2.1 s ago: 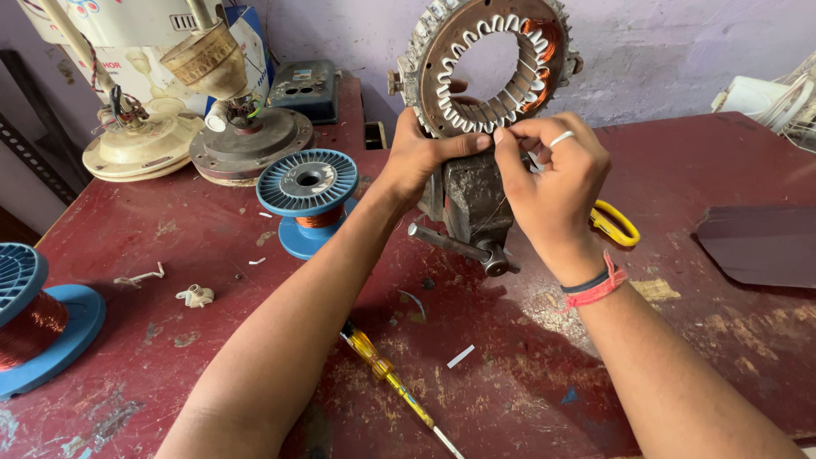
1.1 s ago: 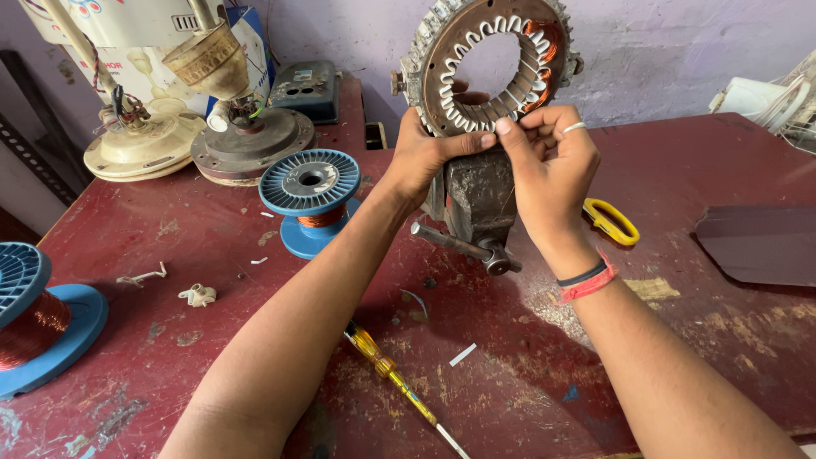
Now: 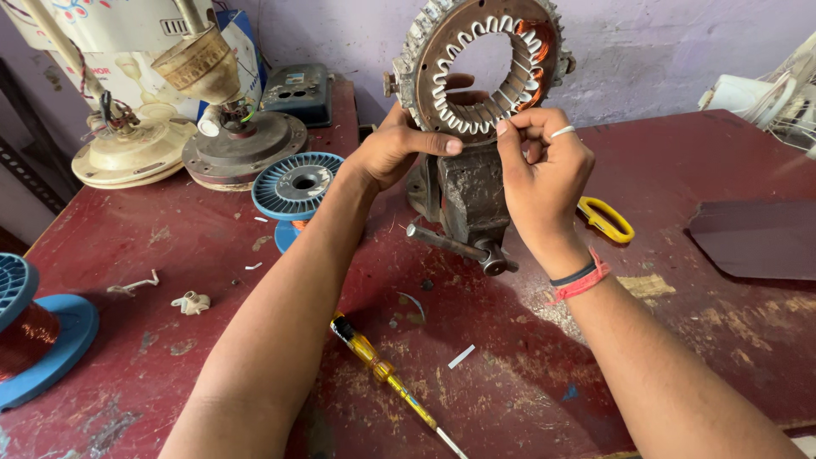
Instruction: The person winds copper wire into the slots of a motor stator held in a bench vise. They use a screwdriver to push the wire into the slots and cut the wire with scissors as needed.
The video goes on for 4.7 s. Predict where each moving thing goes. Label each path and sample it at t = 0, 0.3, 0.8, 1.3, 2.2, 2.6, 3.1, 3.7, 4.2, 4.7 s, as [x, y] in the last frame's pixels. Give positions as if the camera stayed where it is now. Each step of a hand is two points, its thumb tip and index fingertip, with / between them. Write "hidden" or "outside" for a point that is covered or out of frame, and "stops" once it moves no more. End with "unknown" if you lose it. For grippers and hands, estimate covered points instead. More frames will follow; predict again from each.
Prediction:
yellow-handled screwdriver: [393, 381] [393, 381] [393, 381] [393, 381] [539, 159] [549, 7] [546, 38] [546, 53] [543, 57] [529, 61]
left hand: [460, 151]/[468, 80] [461, 150]/[466, 77] [469, 140]/[459, 77] [478, 132]/[453, 90] [490, 139]/[476, 105] [484, 142]/[473, 98] stops
right hand: [504, 120]/[514, 128] [504, 127]/[513, 132] [573, 130]/[574, 133] [481, 227]/[487, 232] [551, 194]/[524, 198] [551, 12]/[559, 1] [533, 39]/[548, 35] [535, 58]/[547, 49] [530, 62]/[542, 52] [515, 75]/[538, 64]

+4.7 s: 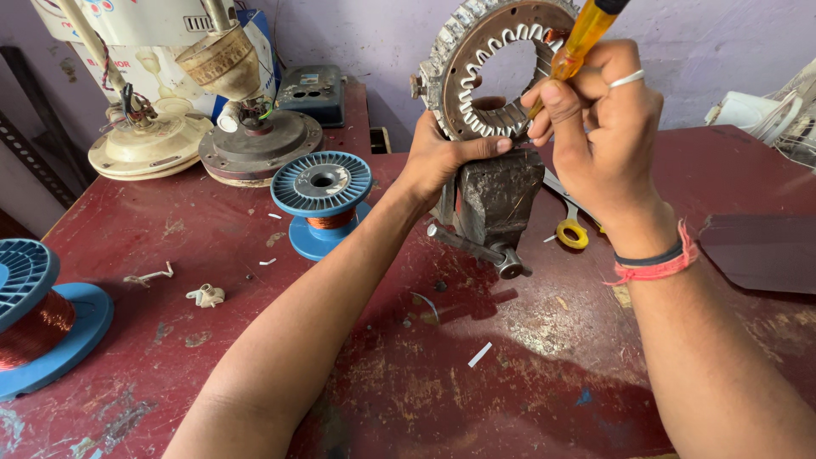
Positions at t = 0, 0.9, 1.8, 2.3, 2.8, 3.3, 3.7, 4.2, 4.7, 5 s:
yellow-handled screwdriver: [564, 66] [648, 46] [575, 157] stops
thin copper wire strand: hidden hidden [520, 192] [531, 144] [532, 133] [534, 131] [537, 140] [539, 145] [528, 170] [529, 195]
left hand: [507, 147]/[496, 103] [504, 143]/[499, 118] [489, 137]/[487, 84] [498, 137]/[480, 90] [502, 137]/[489, 98] [496, 151]/[486, 90] [498, 150]/[485, 94] [508, 138]/[483, 103] stops
right hand: [549, 79]/[571, 70] [663, 43]/[676, 39] [584, 131]/[586, 134] [530, 137]/[548, 138] [537, 130]/[541, 124] [537, 130]/[547, 123] [539, 143]/[547, 139] [546, 142]/[548, 142] [542, 158]/[545, 163] [543, 132]/[625, 67]

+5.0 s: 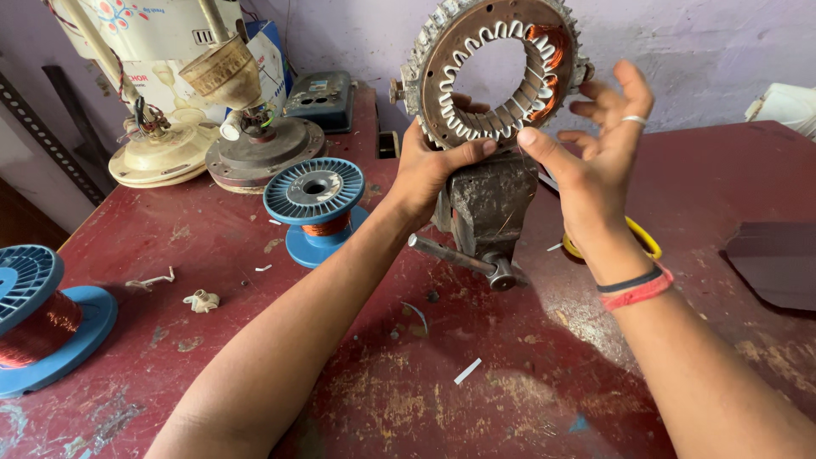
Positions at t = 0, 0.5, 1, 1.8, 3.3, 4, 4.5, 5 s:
thin copper wire strand: [510, 204] [510, 204] [510, 204] [510, 204] [511, 202] [530, 193] [510, 216] [444, 308]
left hand: [489, 148]/[473, 109] [488, 149]/[475, 111] [493, 144]/[489, 123] [489, 155]/[469, 104] [491, 143]/[476, 109] stops
right hand: [527, 138]/[615, 65] [518, 151]/[543, 95] [529, 128]/[496, 73] [512, 139]/[503, 89] [532, 195]/[539, 197] [549, 193]/[536, 175] [506, 224]/[507, 222] [456, 336]/[469, 335]

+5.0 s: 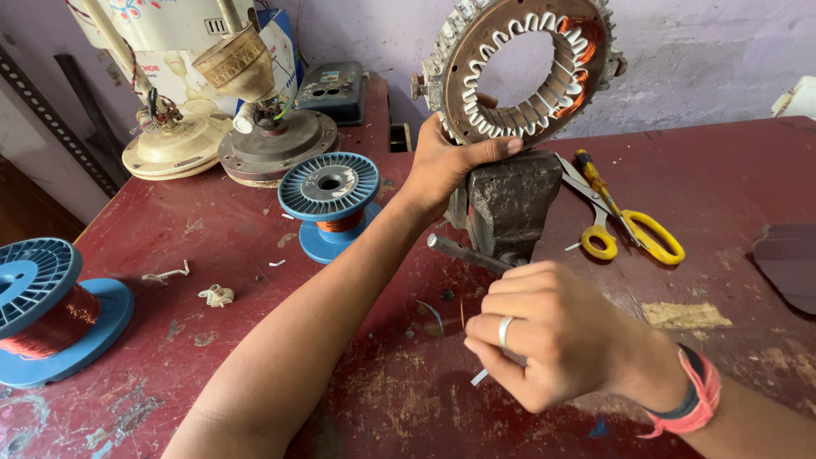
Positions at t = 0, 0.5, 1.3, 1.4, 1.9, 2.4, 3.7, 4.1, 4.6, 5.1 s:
thin copper wire strand: [463, 312] [466, 298] [494, 249] [502, 243] [546, 212] [562, 185] [558, 190] [551, 169] [553, 132] [549, 148]
left hand: [514, 147]/[496, 110] [457, 160]/[445, 104] [486, 194]/[522, 195] [491, 197]/[521, 195] [499, 195]/[534, 179] [495, 207]/[542, 170] [522, 187]/[527, 181] [526, 171]/[511, 155] [341, 42]/[361, 32] [383, 17]/[462, 63]
right hand: [476, 343]/[490, 343] [470, 346]/[491, 335] [482, 304]/[524, 300] [503, 259]/[543, 276] [574, 194]/[597, 233] [577, 201]/[598, 223] [607, 161]/[599, 172] [570, 165]/[573, 148] [555, 139]/[557, 128] [569, 139]/[560, 101]

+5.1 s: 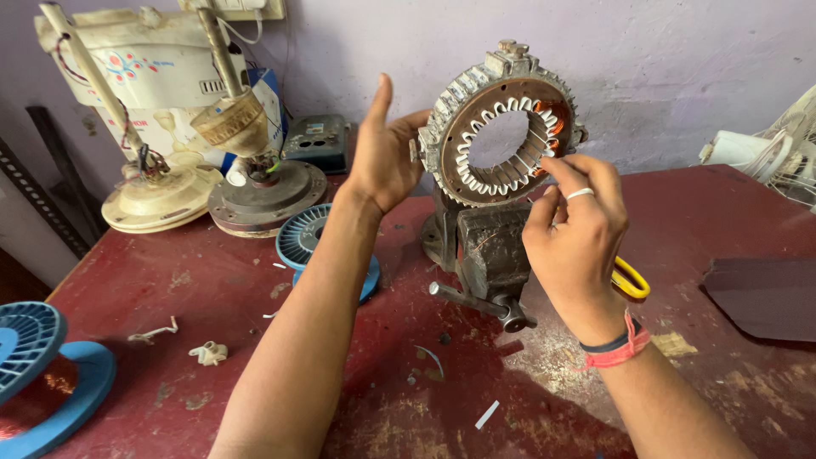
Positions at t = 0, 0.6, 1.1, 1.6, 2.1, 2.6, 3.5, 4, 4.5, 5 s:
thin copper wire strand: [535, 194] [526, 222] [552, 182] [539, 194] [520, 196] [502, 204] [534, 188] [521, 173] [502, 181] [498, 191]
left hand: [383, 80]/[452, 118] [399, 81]/[486, 110] [439, 115]/[428, 107] [516, 182]/[509, 180] [514, 175]/[507, 176] [395, 38]/[400, 71] [421, 89]/[483, 115] [421, 89]/[490, 114] [427, 92]/[486, 113] [424, 92]/[483, 115]
right hand: [555, 188]/[547, 157] [582, 191]/[575, 190] [566, 183]/[573, 190] [557, 191]/[563, 197] [515, 208]/[524, 197] [506, 206]/[513, 202] [543, 187]/[543, 187] [534, 177]/[525, 169] [504, 194]/[511, 177] [503, 194]/[509, 191]

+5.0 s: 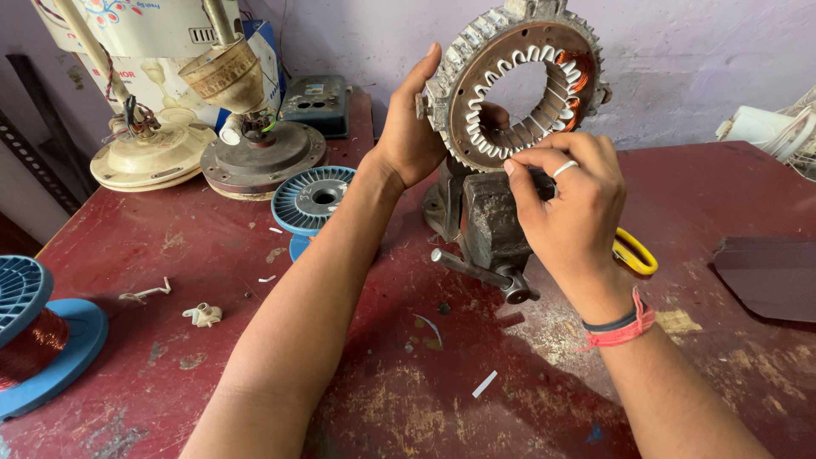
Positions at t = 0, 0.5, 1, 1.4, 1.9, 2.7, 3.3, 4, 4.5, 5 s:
thin copper wire strand: [507, 159] [508, 166] [521, 158] [522, 157] [530, 157] [524, 161] [512, 163] [508, 165] [525, 172] [528, 152]
left hand: [431, 47]/[494, 76] [430, 53]/[488, 80] [431, 49]/[482, 75] [431, 52]/[482, 76] [425, 46]/[483, 72] [411, 44]/[485, 81] [409, 42]/[488, 83] [424, 48]/[488, 83] [433, 49]/[485, 78] [435, 57]/[482, 75]
right hand: [512, 163]/[519, 159] [512, 169]/[520, 164] [528, 164]/[531, 153] [530, 158]/[534, 154] [542, 159]/[542, 158] [525, 161]/[553, 130] [516, 162]/[550, 132] [512, 163]/[536, 145] [527, 169]/[537, 165] [533, 157]/[533, 140]

